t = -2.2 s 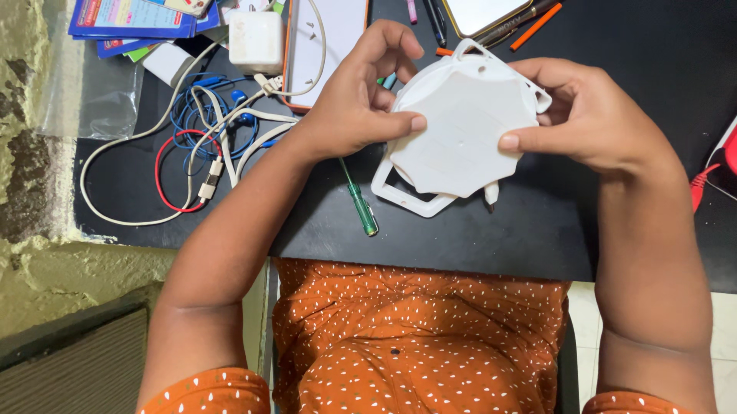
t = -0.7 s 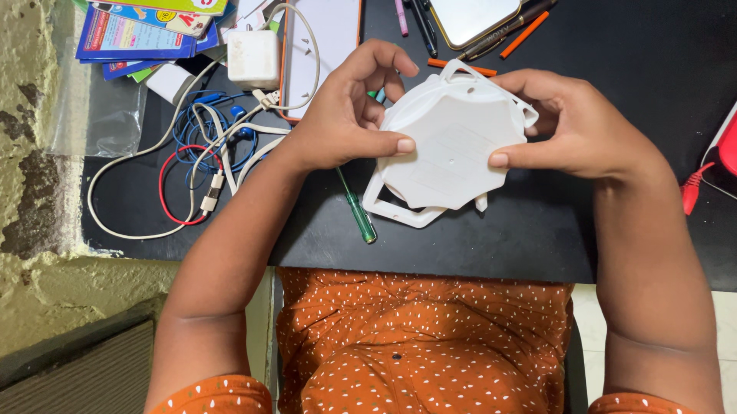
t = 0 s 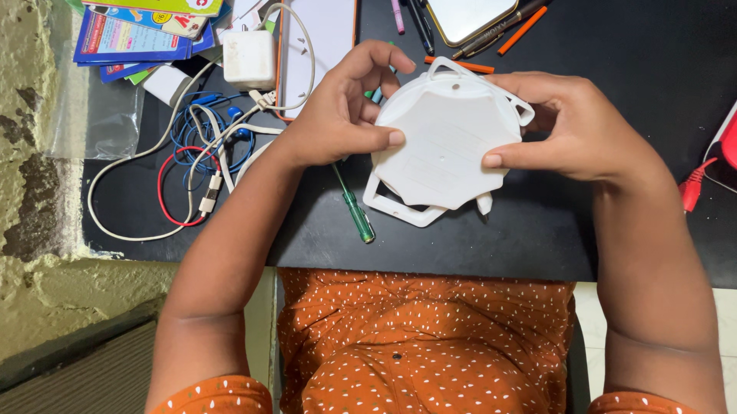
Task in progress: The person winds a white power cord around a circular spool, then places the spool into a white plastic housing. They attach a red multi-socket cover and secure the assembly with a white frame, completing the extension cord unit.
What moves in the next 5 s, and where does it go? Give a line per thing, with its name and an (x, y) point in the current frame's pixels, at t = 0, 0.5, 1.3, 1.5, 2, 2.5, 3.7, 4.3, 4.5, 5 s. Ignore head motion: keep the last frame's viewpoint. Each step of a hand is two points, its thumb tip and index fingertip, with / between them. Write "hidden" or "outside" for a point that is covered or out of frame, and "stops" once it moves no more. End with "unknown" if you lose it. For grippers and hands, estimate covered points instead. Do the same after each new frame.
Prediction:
white plastic cord reel assembly: (444, 145) (441, 138) (439, 129) (436, 128) (441, 167) (443, 171) (436, 181) (432, 175) (430, 171) (427, 171)
left hand: (399, 139)/(409, 69) (384, 129)/(392, 52) (378, 122)/(376, 51) (381, 121)/(382, 54) (410, 142)/(414, 109) (429, 150)/(406, 127) (429, 167)/(411, 111) (425, 164)/(421, 113) stops
right hand: (490, 164)/(474, 92) (489, 169)/(485, 61) (491, 171)/(506, 20) (489, 172)/(492, 34) (486, 163)/(470, 142) (486, 160)/(480, 130) (311, 68)/(307, 65) (457, 111)/(450, 98) (457, 117)/(450, 105) (451, 118)/(440, 101)

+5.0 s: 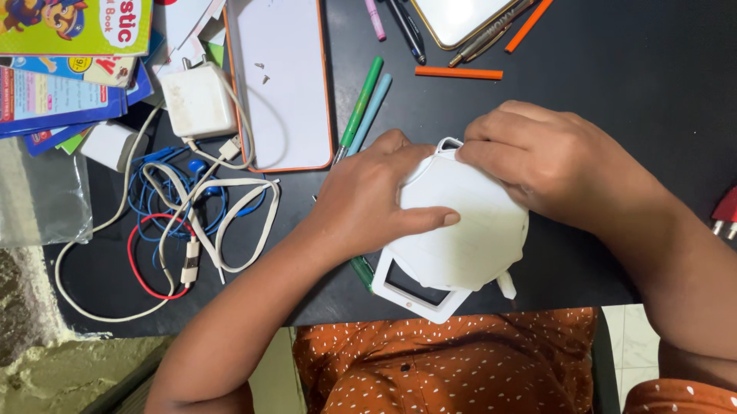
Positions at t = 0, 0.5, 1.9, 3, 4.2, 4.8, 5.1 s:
white plastic cord reel assembly: (456, 228) (452, 230) (463, 250) (455, 245) (463, 231) (471, 231) (472, 232)
left hand: (449, 221)/(438, 151) (447, 223)/(433, 153) (459, 230)/(433, 173) (451, 237)/(434, 173) (460, 234)/(440, 161) (458, 234)/(441, 158) (464, 238)/(444, 160)
right hand: (480, 166)/(467, 151) (477, 167)/(463, 157) (269, 100)/(260, 90) (551, 195)/(539, 195) (543, 266)/(524, 258) (546, 259)/(523, 255) (548, 263)/(528, 258)

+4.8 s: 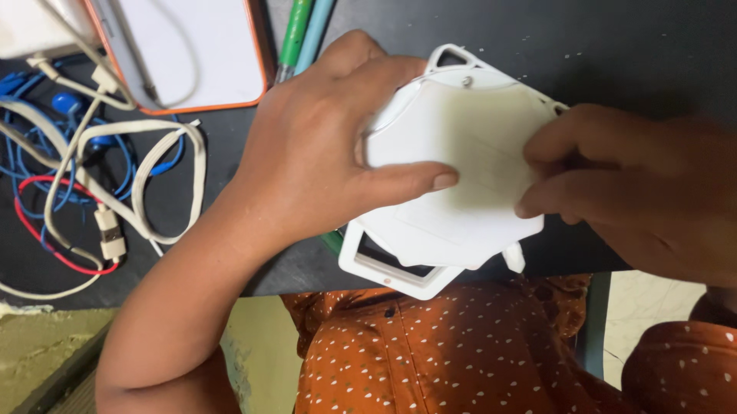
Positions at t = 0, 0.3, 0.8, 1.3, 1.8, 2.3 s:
white plastic cord reel assembly: (458, 175) (461, 176) (487, 173) (493, 176) (503, 168) (507, 181)
left hand: (441, 179)/(416, 65) (450, 184)/(422, 69) (466, 181)/(433, 78) (500, 166)/(453, 94) (511, 155)/(458, 86) (437, 75)/(413, 96)
right hand: (565, 204)/(533, 200) (566, 210)/(539, 206) (523, 295)/(532, 285) (502, 301)/(491, 324) (531, 289)/(543, 302) (552, 264)/(527, 181)

